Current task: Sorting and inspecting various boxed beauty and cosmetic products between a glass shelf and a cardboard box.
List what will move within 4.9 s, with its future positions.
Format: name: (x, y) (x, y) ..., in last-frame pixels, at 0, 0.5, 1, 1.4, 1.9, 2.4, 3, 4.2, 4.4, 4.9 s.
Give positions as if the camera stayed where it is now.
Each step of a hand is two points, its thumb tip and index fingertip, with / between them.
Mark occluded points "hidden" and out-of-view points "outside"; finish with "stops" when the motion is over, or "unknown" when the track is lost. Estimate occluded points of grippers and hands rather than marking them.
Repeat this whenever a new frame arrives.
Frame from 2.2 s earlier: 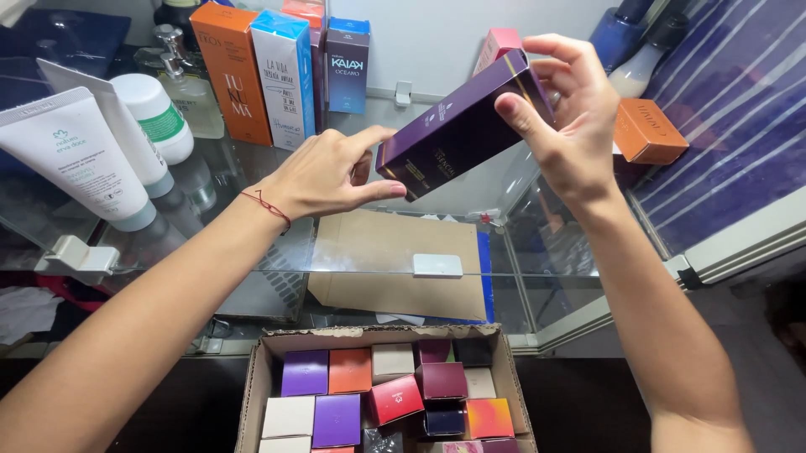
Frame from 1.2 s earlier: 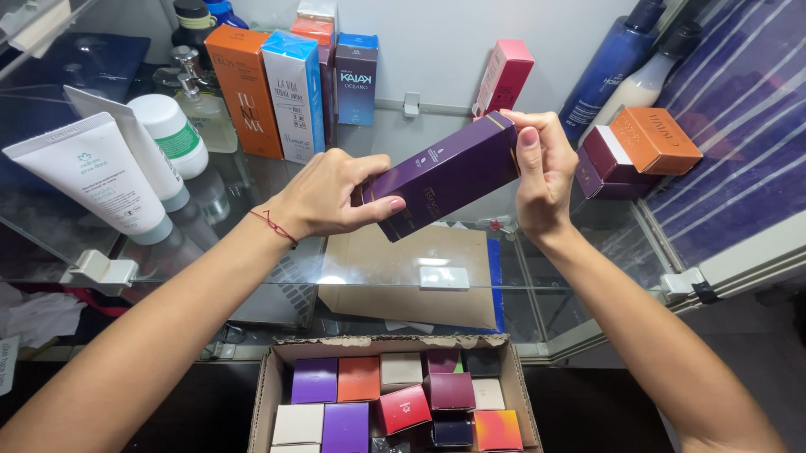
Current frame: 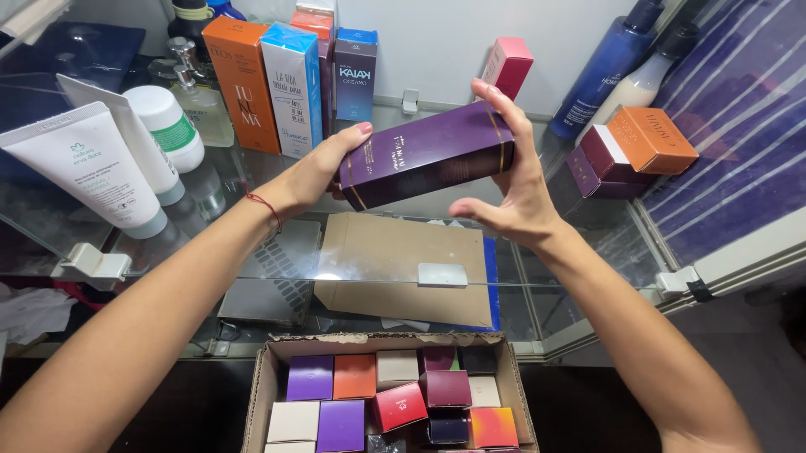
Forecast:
tall dark purple box with gold trim: (426, 156) (440, 163) (449, 166) (451, 166) (513, 325) outside outside stops
pink and burgundy patterned box: (505, 68) (505, 68) (505, 68) (505, 68) (505, 68) (505, 68) (505, 68) (478, 112) (465, 116) (464, 139)
left hand: (368, 123)/(357, 168) (370, 128)/(357, 209) (406, 191)/(370, 213) (404, 191)/(370, 210) (394, 155)/(371, 203) (389, 155)/(366, 205) (393, 160)/(365, 207) (441, 174)/(422, 154) (440, 179)/(411, 143) (418, 178)/(409, 173)
right hand: (455, 215)/(489, 90) (484, 174)/(496, 136) (495, 137)/(492, 129) (509, 133)/(497, 122) (592, 343)/(586, 252) outside outside/(430, 398) (501, 95)/(521, 86) (494, 106)/(509, 91) (500, 115)/(505, 100)

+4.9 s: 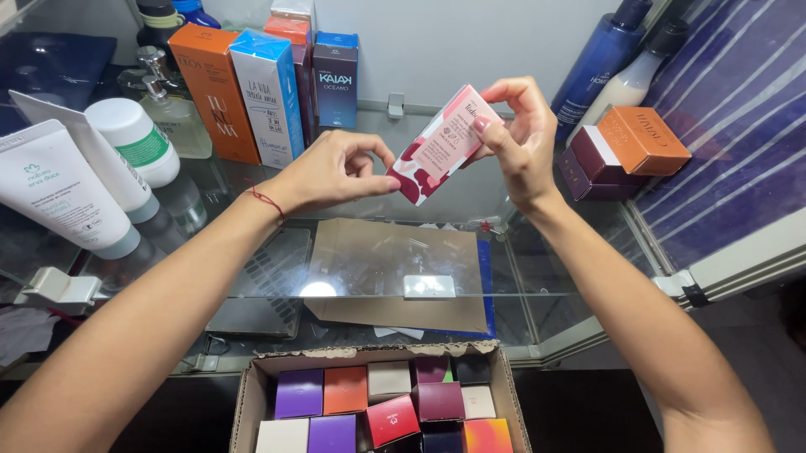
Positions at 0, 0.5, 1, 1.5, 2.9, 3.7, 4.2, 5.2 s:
pink and burgundy patterned box: (443, 145) (437, 159) (439, 161) (423, 136) (425, 172) outside hidden hidden
left hand: (400, 185)/(391, 180) (406, 203)/(381, 198) (410, 198)/(384, 200) (381, 135)/(376, 169) (395, 170)/(400, 184) (393, 161)/(383, 189) (395, 160)/(383, 187) (333, 112)/(354, 59)
right hand: (481, 119)/(487, 103) (475, 125)/(476, 114) (473, 125)/(475, 114) (466, 141)/(469, 65) (475, 124)/(438, 134) outside outside (422, 146)/(440, 149)

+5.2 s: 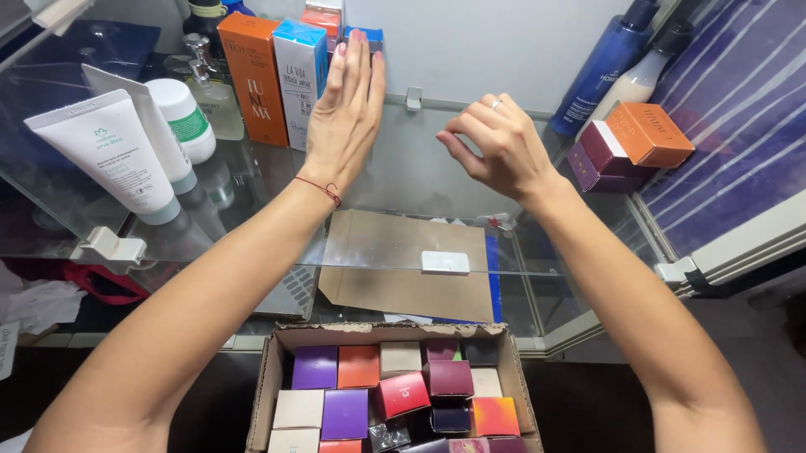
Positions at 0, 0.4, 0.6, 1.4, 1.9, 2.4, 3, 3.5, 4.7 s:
dark blue Kaiak Oceano box: (377, 53) (377, 53) (382, 68) (429, 110) (425, 137) (431, 134) (441, 140) (445, 137) (435, 123)
left hand: (355, 102)/(377, 52) (351, 94)/(367, 43) (350, 96)/(367, 48) (427, 127)/(428, 94) (411, 134)/(414, 102) (419, 165)/(416, 135) (429, 191)/(399, 170) (425, 198)/(424, 133) (409, 119)/(409, 165)
right hand: (440, 131)/(456, 135) (431, 141)/(439, 146) (429, 143)/(435, 145) (421, 146)/(440, 90) (407, 171)/(414, 121) (453, 113)/(446, 119) (461, 118)/(451, 114) (461, 117)/(453, 110) (460, 121)/(450, 101)

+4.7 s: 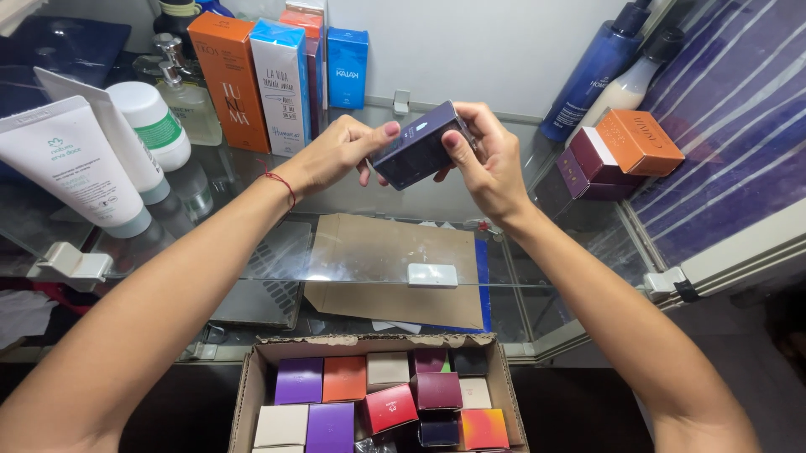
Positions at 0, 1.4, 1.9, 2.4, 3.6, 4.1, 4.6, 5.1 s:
bright blue Kaiak box: (346, 69) (346, 69) (346, 69) (346, 69) (346, 69) (366, 45) (408, 87) (410, 113)
left hand: (396, 128)/(397, 174) (385, 105)/(400, 169) (386, 104)/(400, 169) (403, 144)/(387, 168) (361, 92)/(366, 37) (357, 76)/(354, 54) (388, 97)/(403, 88) (417, 113)/(407, 76)

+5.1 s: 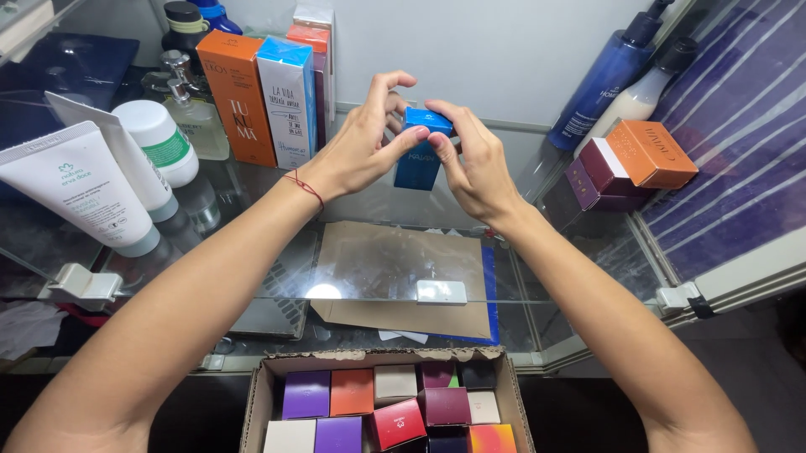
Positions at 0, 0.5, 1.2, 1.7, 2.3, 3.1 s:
bright blue Kaiak box: (422, 147) (428, 161) (429, 166) (429, 164) (410, 140) (416, 154)
left hand: (425, 130)/(415, 93) (425, 206)/(429, 162) (422, 221)/(421, 180) (424, 211)/(423, 181) (411, 117)/(429, 163) (412, 132)/(431, 171)
right hand: (434, 135)/(427, 107) (445, 124)/(434, 113) (451, 125)/(437, 117) (454, 122)/(438, 116) (435, 140)/(443, 97) (458, 116)/(441, 124)

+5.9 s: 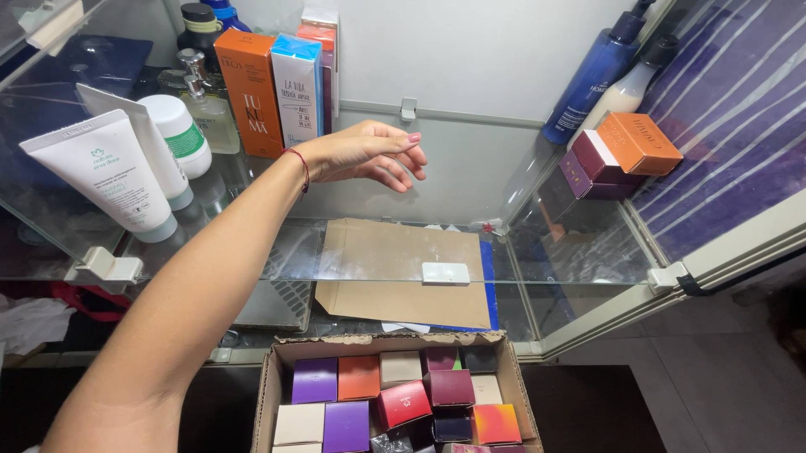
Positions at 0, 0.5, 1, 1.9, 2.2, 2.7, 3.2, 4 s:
white and blue La Vida box: (298, 92) (298, 92) (298, 92) (302, 96) (335, 129) (413, 126) (428, 166) (431, 170)
left hand: (422, 136)/(427, 163) (425, 137)/(429, 165) (416, 138)/(399, 147) (373, 47)/(345, 57) (421, 100)/(421, 106) (439, 125)/(439, 81) (433, 164)/(398, 177) (435, 158)/(410, 179)

